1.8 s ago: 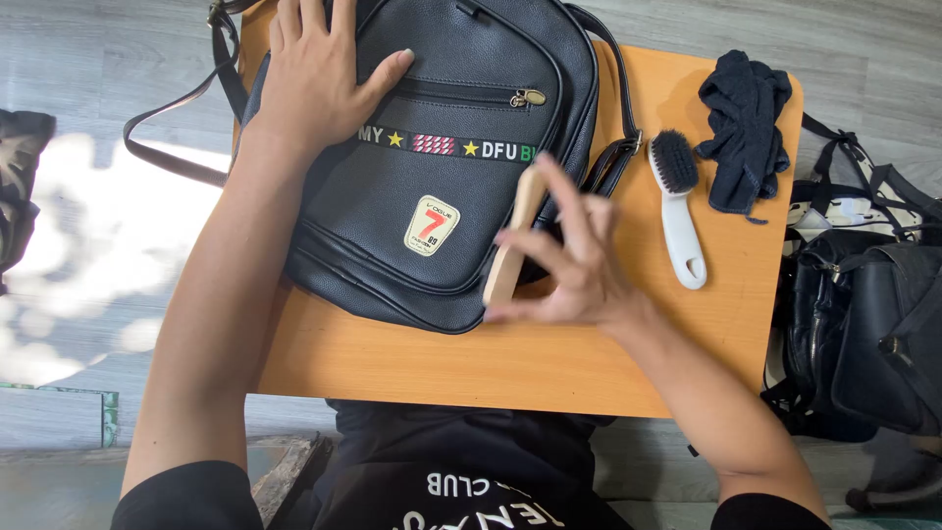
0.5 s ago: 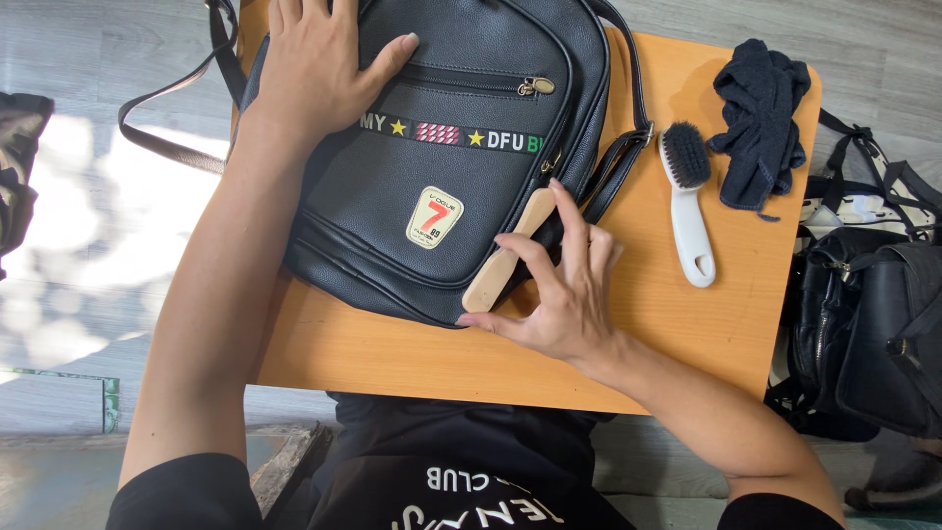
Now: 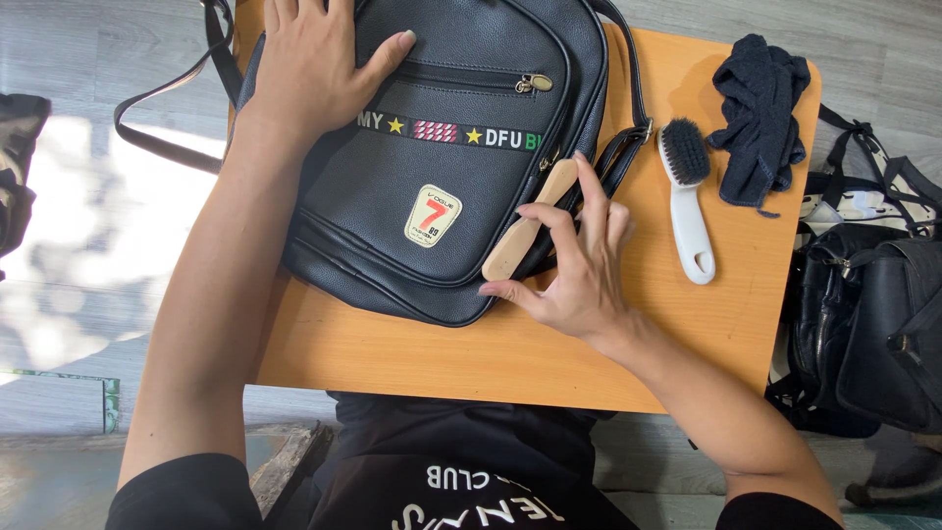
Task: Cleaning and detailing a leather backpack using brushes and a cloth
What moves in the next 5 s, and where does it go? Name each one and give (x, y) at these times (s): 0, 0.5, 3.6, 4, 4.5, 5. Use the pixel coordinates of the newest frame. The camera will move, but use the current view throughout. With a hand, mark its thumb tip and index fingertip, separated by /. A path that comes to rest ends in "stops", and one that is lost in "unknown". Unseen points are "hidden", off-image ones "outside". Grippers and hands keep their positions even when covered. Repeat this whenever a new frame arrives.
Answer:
wooden brush: (530, 221) (546, 189) (561, 194) (554, 199) (557, 195) (502, 254)
right hand: (479, 294)/(526, 210) (500, 265)/(541, 181) (497, 261)/(561, 183) (496, 267)/(553, 185) (496, 264)/(557, 182) (457, 333)/(498, 244)

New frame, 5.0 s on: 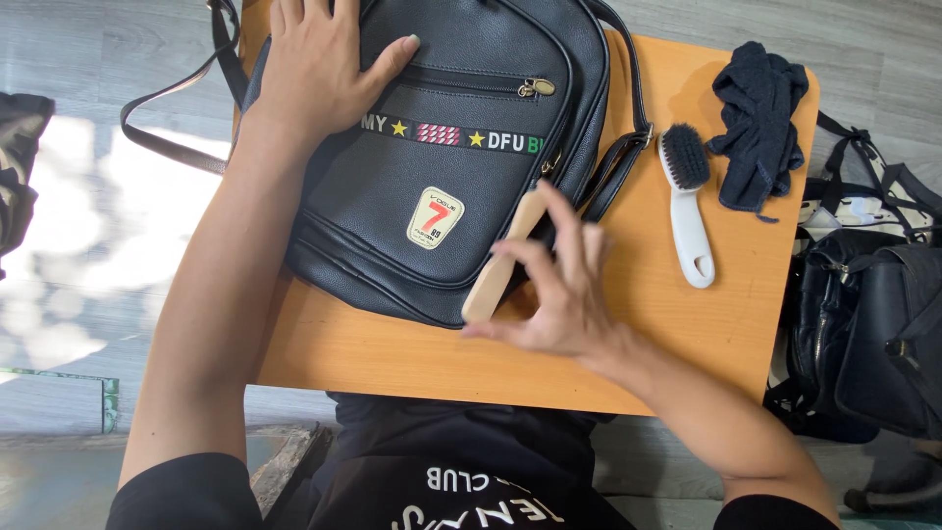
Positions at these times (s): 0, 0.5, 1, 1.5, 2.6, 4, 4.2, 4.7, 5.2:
wooden brush: (503, 256) (509, 250) (544, 213) (559, 198) (551, 203) (543, 206) (566, 177) (554, 183) (530, 218)
right hand: (459, 334)/(500, 246) (463, 322)/(506, 241) (488, 279)/(544, 202) (498, 264)/(557, 187) (496, 271)/(548, 195) (493, 282)/(538, 196) (513, 247)/(562, 166) (510, 260)/(548, 176) (487, 293)/(523, 215)

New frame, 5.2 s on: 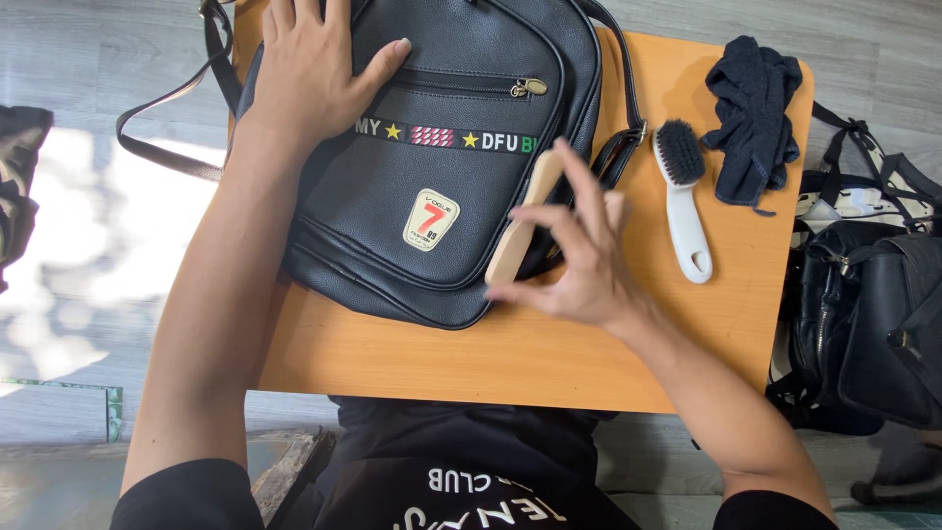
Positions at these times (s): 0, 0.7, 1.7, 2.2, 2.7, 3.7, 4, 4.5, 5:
wooden brush: (524, 218) (501, 256) (523, 226) (542, 211) (533, 223) (492, 276) (562, 197) (551, 209) (528, 241)
right hand: (484, 293)/(517, 215) (458, 335)/(494, 247) (479, 297)/(518, 217) (489, 284)/(531, 207) (484, 295)/(527, 217) (464, 344)/(494, 257) (509, 265)/(553, 190) (511, 279)/(548, 199) (506, 310)/(526, 228)

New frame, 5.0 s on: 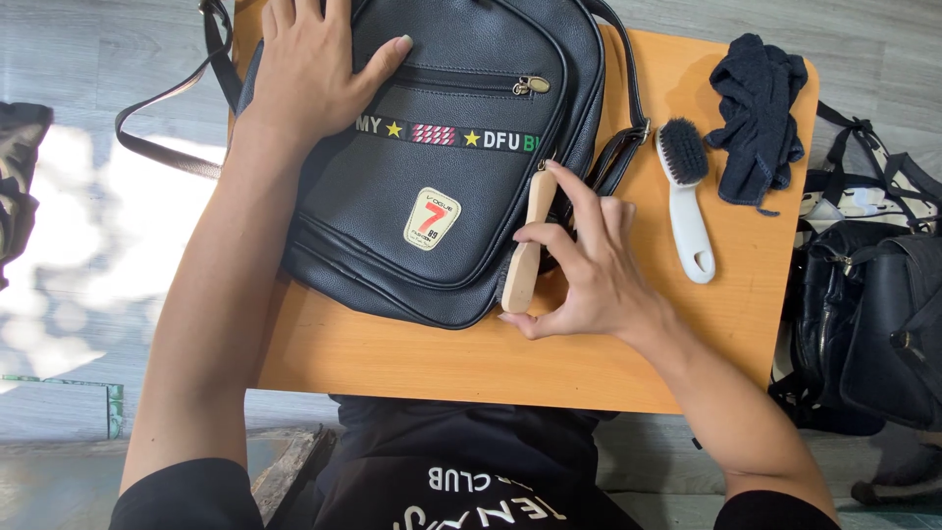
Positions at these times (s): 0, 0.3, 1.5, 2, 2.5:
wooden brush: (530, 241) (562, 209) (580, 195) (585, 185) (610, 143)
right hand: (508, 310)/(528, 228) (529, 282)/(558, 196) (550, 269)/(578, 184) (546, 254)/(582, 173) (543, 217)/(604, 137)

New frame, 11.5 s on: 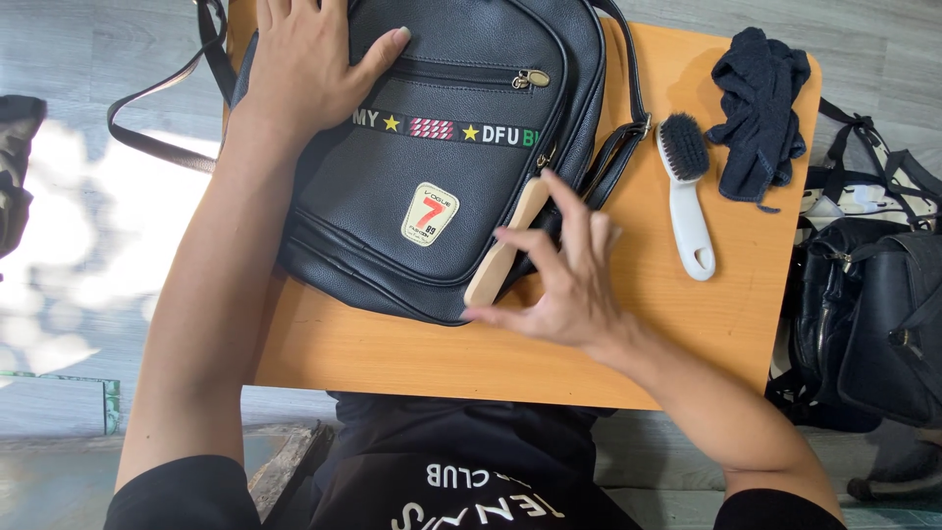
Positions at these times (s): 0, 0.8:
wooden brush: (506, 243) (644, 170)
right hand: (468, 305)/(509, 223) (612, 250)/(644, 152)

